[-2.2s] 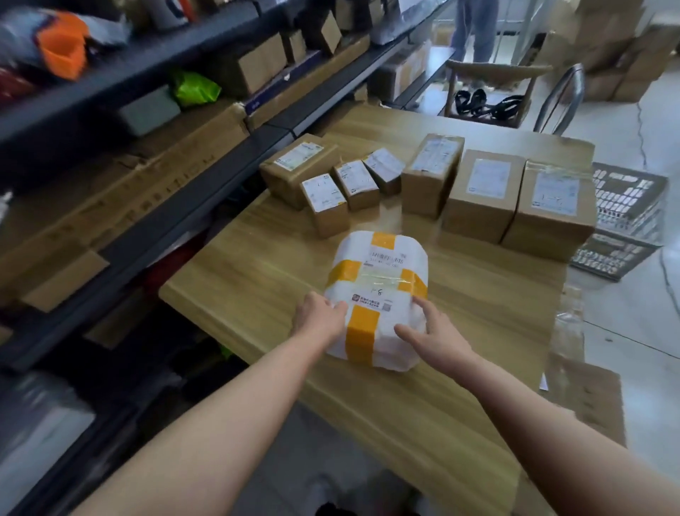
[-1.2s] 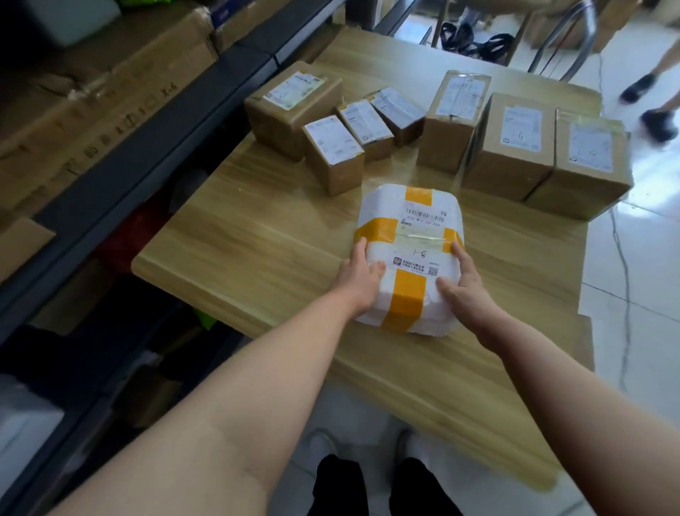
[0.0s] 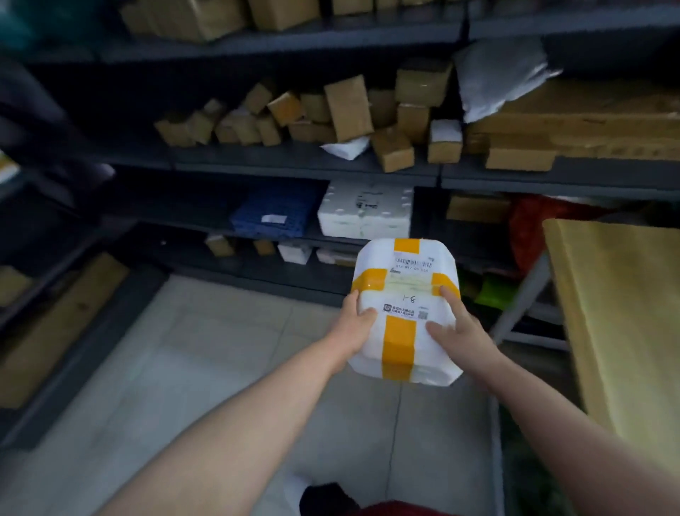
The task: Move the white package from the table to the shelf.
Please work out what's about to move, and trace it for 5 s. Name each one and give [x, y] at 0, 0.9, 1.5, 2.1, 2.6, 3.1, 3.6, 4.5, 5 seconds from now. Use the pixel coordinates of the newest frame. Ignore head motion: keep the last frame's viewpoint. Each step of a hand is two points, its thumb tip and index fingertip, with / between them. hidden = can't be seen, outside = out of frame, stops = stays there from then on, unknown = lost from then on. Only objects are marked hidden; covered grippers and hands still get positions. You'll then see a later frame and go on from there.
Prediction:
white foam package with orange tape: [404, 307] [76, 250] [30, 229] outside [5, 227] [7, 235] [6, 236] outside outside
left hand: [376, 308]/[364, 289] [70, 267]/[59, 264] [23, 251]/[11, 258] [2, 243]/outside [6, 242]/outside [30, 257]/[17, 249] [21, 264]/[7, 247] [31, 240]/[36, 240] [108, 217]/[119, 213]
right hand: [427, 319]/[442, 281] [115, 249]/[112, 225] [56, 230]/[48, 215] [30, 225]/[29, 215] [32, 231]/[28, 226] [49, 244]/[35, 240] [48, 243]/[23, 237] [55, 230]/[60, 224] [125, 221]/[142, 213]

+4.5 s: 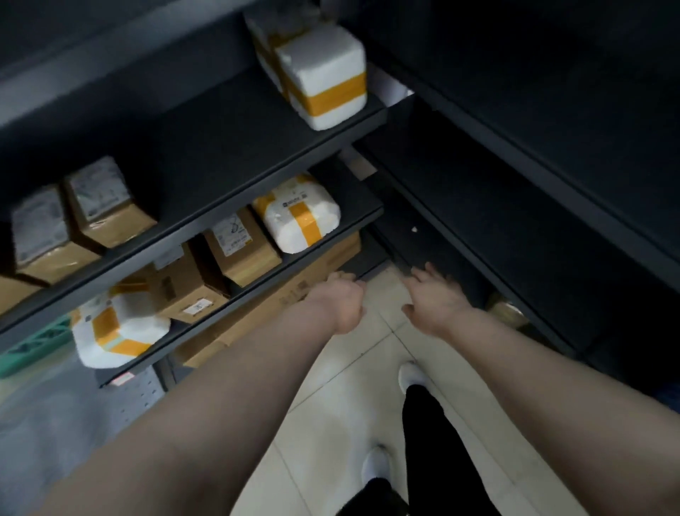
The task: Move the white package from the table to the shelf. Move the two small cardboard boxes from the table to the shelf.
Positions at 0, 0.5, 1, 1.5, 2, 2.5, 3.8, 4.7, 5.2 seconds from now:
left hand: [361, 303]/[358, 284] [612, 489]/[607, 443] unknown
right hand: [403, 302]/[404, 273] outside unknown

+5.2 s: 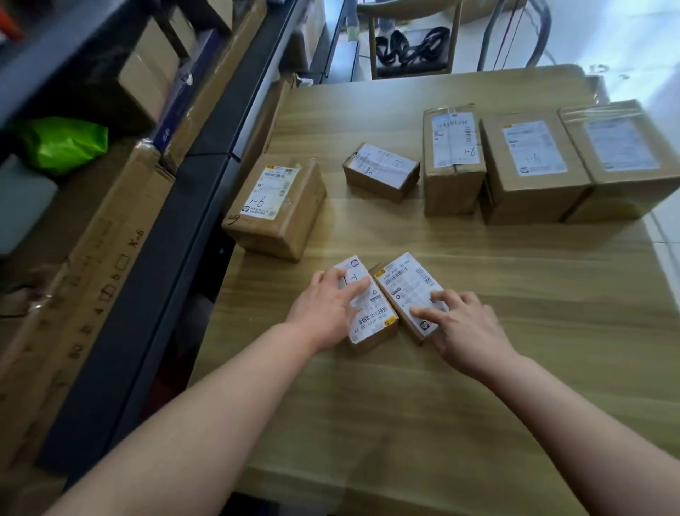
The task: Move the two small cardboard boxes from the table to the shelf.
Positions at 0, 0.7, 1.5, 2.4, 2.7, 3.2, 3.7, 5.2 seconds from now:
small tall cardboard box with white label: [364, 303] [344, 331] [349, 338] outside outside hidden hidden hidden
small flat cardboard box with white label: [410, 295] [421, 322] [413, 332] outside outside hidden hidden hidden
left hand: [356, 301]/[369, 273] [348, 363]/[306, 320] [378, 375]/[320, 320] outside outside unknown
right hand: [425, 329]/[409, 301] [419, 371]/[426, 340] [411, 384]/[416, 324] outside outside unknown

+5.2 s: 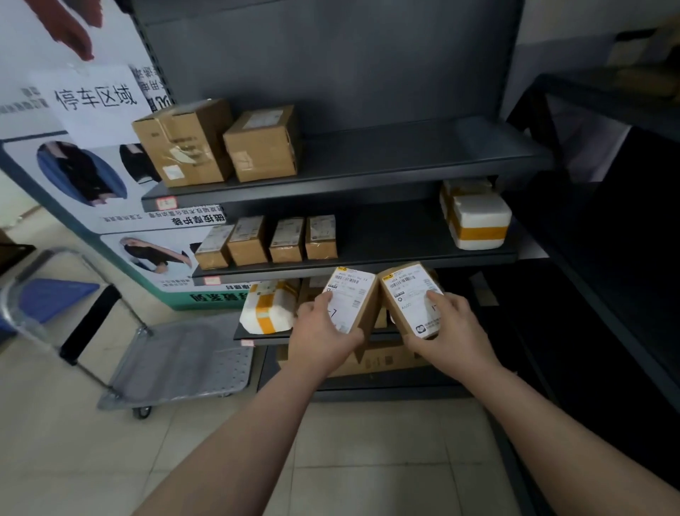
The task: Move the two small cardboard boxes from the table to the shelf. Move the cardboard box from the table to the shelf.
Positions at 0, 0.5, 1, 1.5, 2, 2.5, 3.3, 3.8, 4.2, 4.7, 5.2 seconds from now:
small tall cardboard box with white label: [352, 302] [357, 245] [362, 233] [360, 235] [355, 228] [355, 228] hidden hidden hidden hidden hidden
small flat cardboard box with white label: [413, 300] [408, 245] [396, 234] [388, 236] [389, 230] [389, 230] hidden hidden hidden hidden hidden
left hand: [360, 329]/[327, 288] [363, 254]/[342, 231] [367, 239]/[356, 217] [361, 233]/[350, 210] [357, 250]/[358, 221] [395, 325]/[409, 304] unknown
right hand: [406, 334]/[433, 287] [394, 264]/[421, 237] [387, 248]/[388, 232] [394, 244]/[380, 229] [394, 257]/[391, 238] [429, 356]/[444, 332] unknown

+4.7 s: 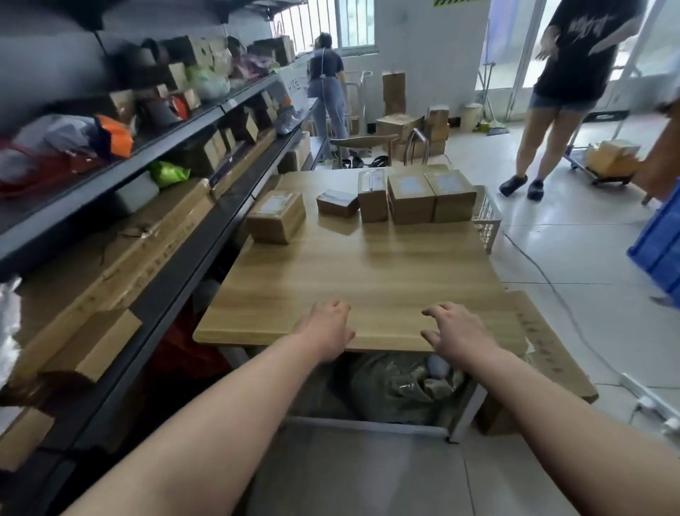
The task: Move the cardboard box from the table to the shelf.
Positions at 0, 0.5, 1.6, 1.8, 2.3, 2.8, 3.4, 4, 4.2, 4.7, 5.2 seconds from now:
taped cardboard box marked 1-8: [450, 195] [450, 195] [450, 195] [448, 190] [454, 198] [453, 209] [426, 249] [414, 277] [412, 277] [403, 296] [361, 412]
left hand: [354, 327]/[347, 304] [397, 259]/[390, 244] [434, 198]/[427, 191] [447, 194]/[440, 187] [447, 195]/[443, 189] [440, 216]/[444, 204] [409, 266]/[417, 251] [402, 275]/[395, 269] [399, 277]/[388, 261] [395, 298]/[373, 292] [369, 440]/[331, 444]
right hand: [420, 328]/[422, 308] [441, 267]/[443, 256] [458, 193]/[455, 180] [457, 197]/[452, 187] [463, 197]/[461, 195] [462, 211]/[461, 201] [438, 257]/[433, 243] [426, 266]/[426, 245] [425, 266]/[425, 243] [420, 284]/[410, 258] [378, 392]/[339, 353]

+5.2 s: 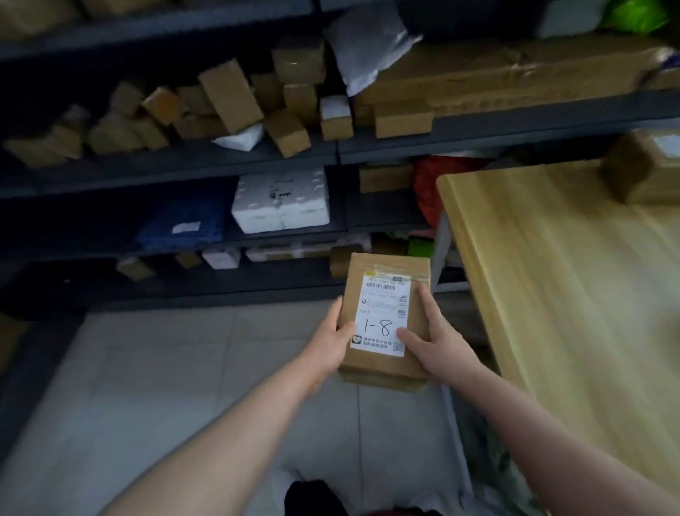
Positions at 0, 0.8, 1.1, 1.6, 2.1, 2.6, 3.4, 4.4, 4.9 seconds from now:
taped cardboard box marked 1-8: [385, 319] outside outside outside outside outside outside outside outside
left hand: [354, 322]/[348, 293] outside outside outside outside outside outside outside outside
right hand: [397, 324]/[426, 276] outside outside outside outside outside outside outside outside

